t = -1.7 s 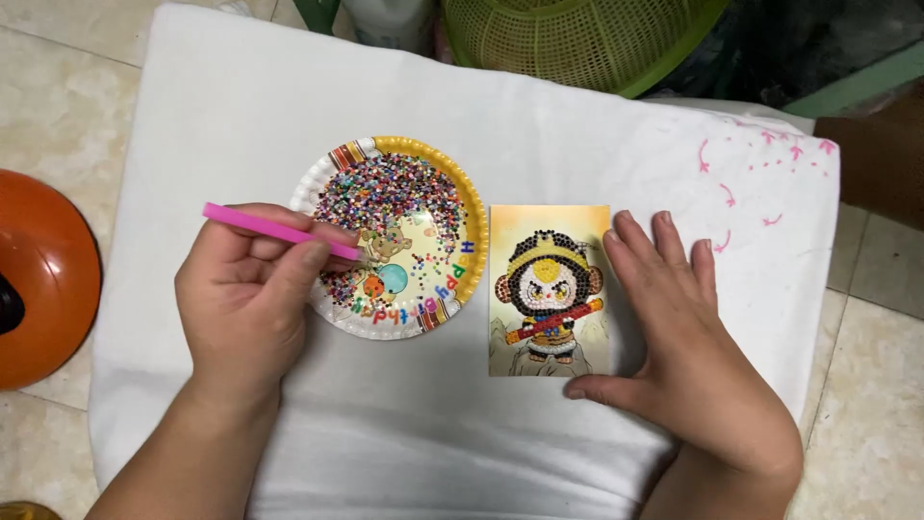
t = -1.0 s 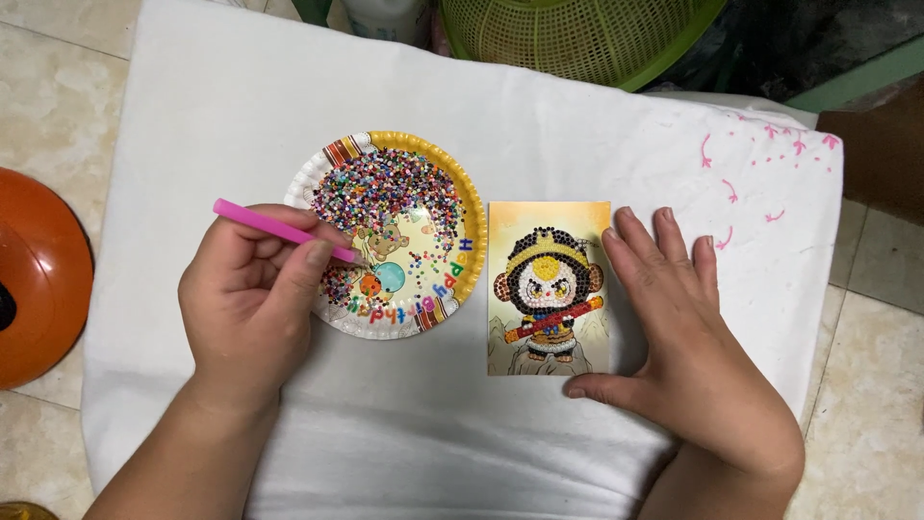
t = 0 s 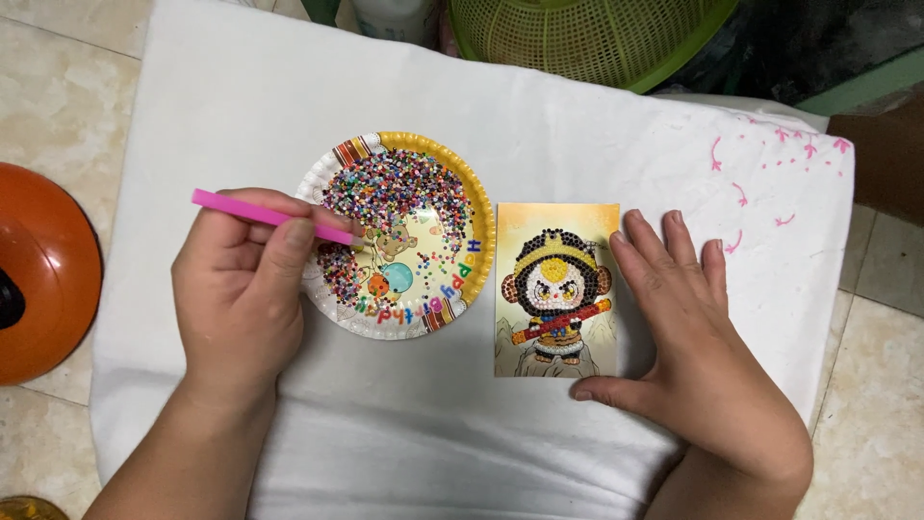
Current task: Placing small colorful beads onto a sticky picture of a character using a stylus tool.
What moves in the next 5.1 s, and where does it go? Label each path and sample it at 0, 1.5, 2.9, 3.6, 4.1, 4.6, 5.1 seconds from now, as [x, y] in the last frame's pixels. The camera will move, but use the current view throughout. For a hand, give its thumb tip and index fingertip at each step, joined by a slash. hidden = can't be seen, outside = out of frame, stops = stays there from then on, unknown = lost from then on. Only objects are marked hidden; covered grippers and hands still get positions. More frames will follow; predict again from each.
pink stylus pen: [282, 221] [394, 251] [577, 280] [588, 278] [590, 278] [602, 291] [592, 285]
left hand: [302, 218]/[305, 211] [420, 258]/[416, 247] [599, 293]/[601, 281] [611, 292]/[607, 282] [612, 290]/[610, 281] [620, 301]/[623, 296] [615, 296]/[615, 290]
right hand: [581, 401]/[615, 236] [582, 401]/[616, 239] [587, 372]/[631, 246] stops

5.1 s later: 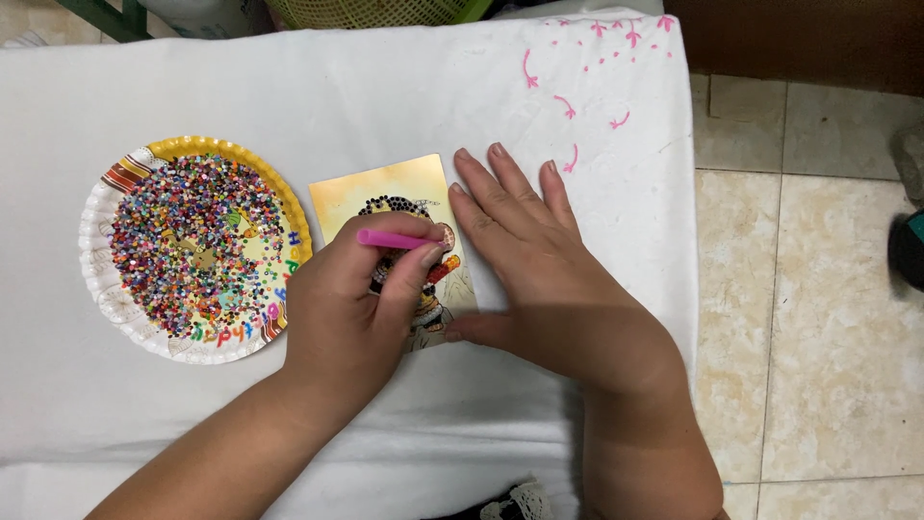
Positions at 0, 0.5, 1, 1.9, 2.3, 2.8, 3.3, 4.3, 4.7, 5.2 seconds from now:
pink stylus pen: [400, 241] [399, 241] [65, 263] [163, 255] [178, 255] [252, 247] [387, 220] [170, 227] [178, 275] [97, 260]
left hand: [426, 246]/[430, 239] [425, 246]/[432, 236] [92, 260]/[99, 256] [212, 266]/[199, 255] [219, 267]/[211, 254] [302, 264]/[275, 237] [422, 235]/[409, 224] [252, 221]/[205, 200] [219, 288]/[223, 272] [144, 259]/[138, 242]
right hand: [447, 325]/[443, 186] [447, 324]/[443, 187] [456, 335]/[442, 187] [462, 335]/[437, 183] [462, 335]/[437, 183] [456, 337]/[445, 188] [448, 330]/[435, 193] [450, 334]/[438, 185] [461, 337]/[442, 188] [463, 335]/[432, 187]

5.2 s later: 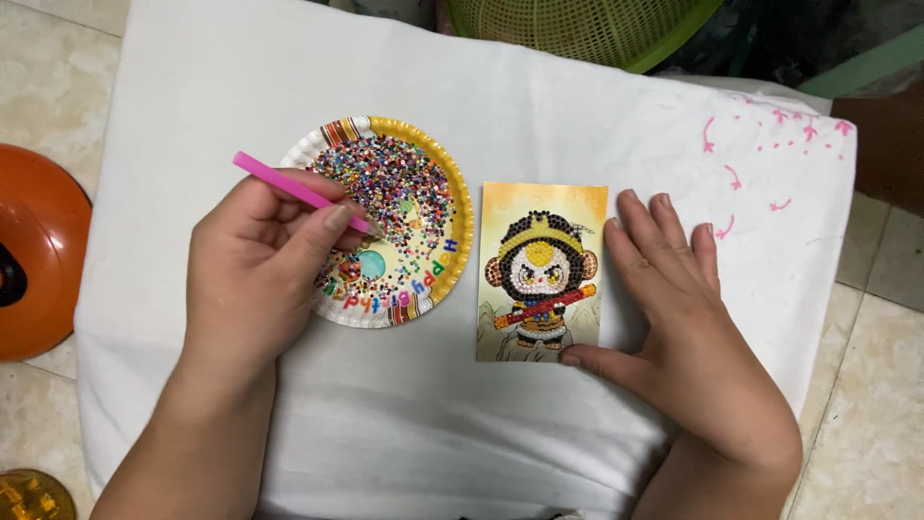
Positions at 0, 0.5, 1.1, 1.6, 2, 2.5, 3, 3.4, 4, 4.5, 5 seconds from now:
pink stylus pen: [308, 196] [326, 218] [328, 233] [285, 194] [298, 205] [274, 189] [281, 193] [299, 205] [345, 228] [361, 237] [351, 231]
left hand: [343, 207]/[341, 190] [358, 238]/[357, 225] [358, 255]/[357, 246] [320, 208]/[322, 198] [335, 223]/[330, 208] [308, 206]/[310, 193] [319, 208]/[316, 193] [334, 220]/[332, 209] [375, 245]/[375, 239] [387, 254]/[385, 250] [377, 246]/[381, 238]

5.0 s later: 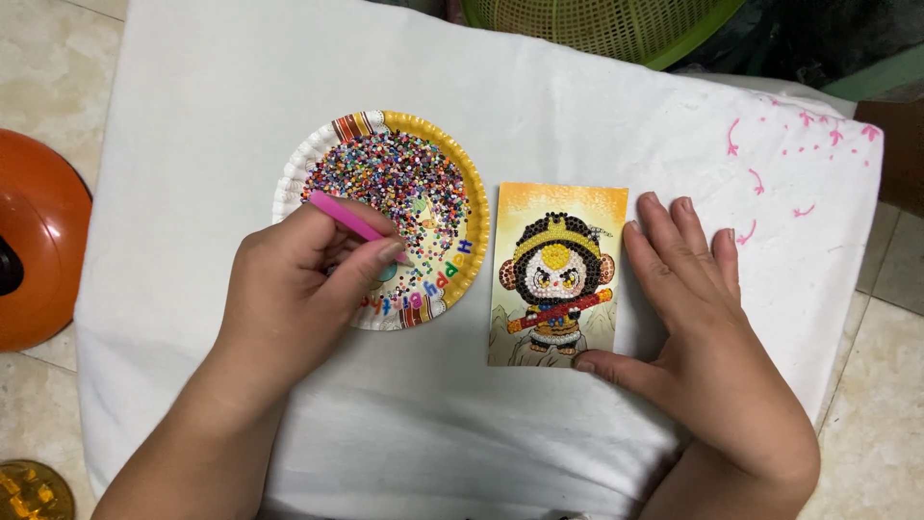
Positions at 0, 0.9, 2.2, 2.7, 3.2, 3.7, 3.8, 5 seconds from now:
pink stylus pen: [361, 228] [508, 279] [359, 209] [333, 191] [377, 231] [412, 248] [456, 258] [560, 279]
left hand: [388, 245]/[392, 236] [547, 299]/[540, 289] [398, 231]/[398, 212] [369, 210]/[367, 195] [402, 259]/[400, 255] [456, 275]/[446, 249] [505, 285]/[495, 266] [580, 291]/[573, 289]

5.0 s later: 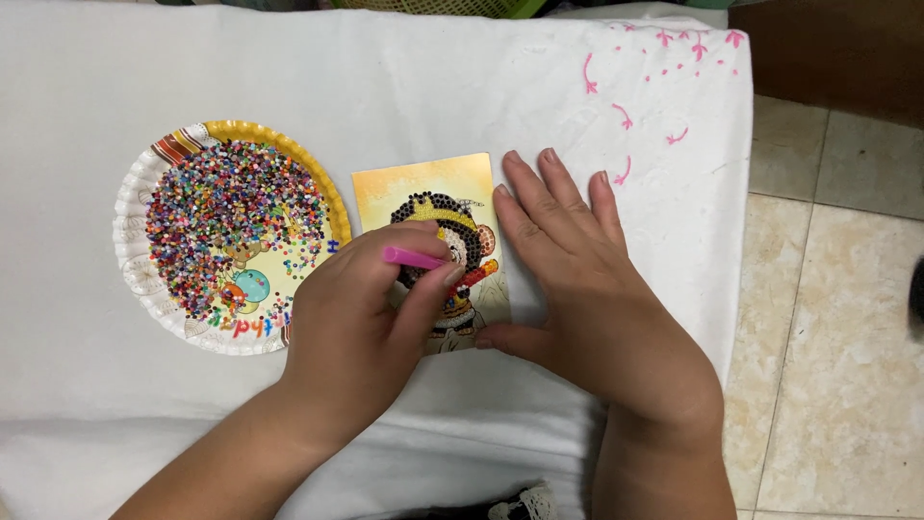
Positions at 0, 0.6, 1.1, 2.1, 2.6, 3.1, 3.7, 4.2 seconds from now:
pink stylus pen: [422, 260] [215, 251] [151, 254] [273, 269] [420, 258] [425, 261] [207, 263] [146, 252]
left hand: [445, 268]/[438, 267] [246, 276]/[259, 266] [209, 266]/[197, 248] [339, 283]/[326, 262] [448, 267]/[444, 262] [449, 265]/[446, 265] [238, 281]/[255, 272] [195, 265]/[188, 246]
right hand: [477, 344]/[488, 194] [488, 342]/[489, 192] [487, 342]/[485, 186] [488, 344]/[489, 190] [479, 343]/[490, 195] [479, 346]/[489, 202] [489, 345]/[488, 188] [491, 302]/[509, 177]

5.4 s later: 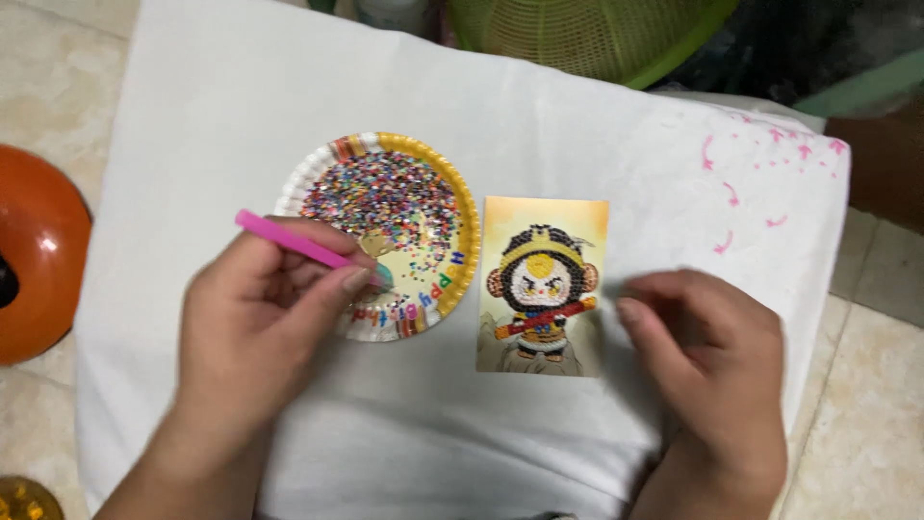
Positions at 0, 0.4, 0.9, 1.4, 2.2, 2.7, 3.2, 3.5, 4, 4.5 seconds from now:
pink stylus pen: [313, 251] [551, 300] [563, 292] [404, 241] [344, 190] [400, 262] [345, 214] [387, 235] [392, 237] [396, 256]
paper plate of colorful beads: [377, 235] [377, 235] [377, 235] [377, 235] [377, 235] [379, 187] [383, 245] stops
left hand: [362, 275]/[348, 245] [575, 310]/[567, 307] [577, 299]/[573, 301] [436, 273]/[436, 251] [357, 172]/[386, 206] [411, 282]/[395, 302] [362, 217]/[381, 214] [408, 238]/[415, 234] [417, 245]/[422, 244] [427, 266]/[446, 255]
right hand: [626, 302]/[629, 295] [576, 366]/[618, 253] [579, 361]/[625, 247] [579, 363]/[621, 248] [575, 355]/[614, 244] [576, 362]/[615, 250] stops

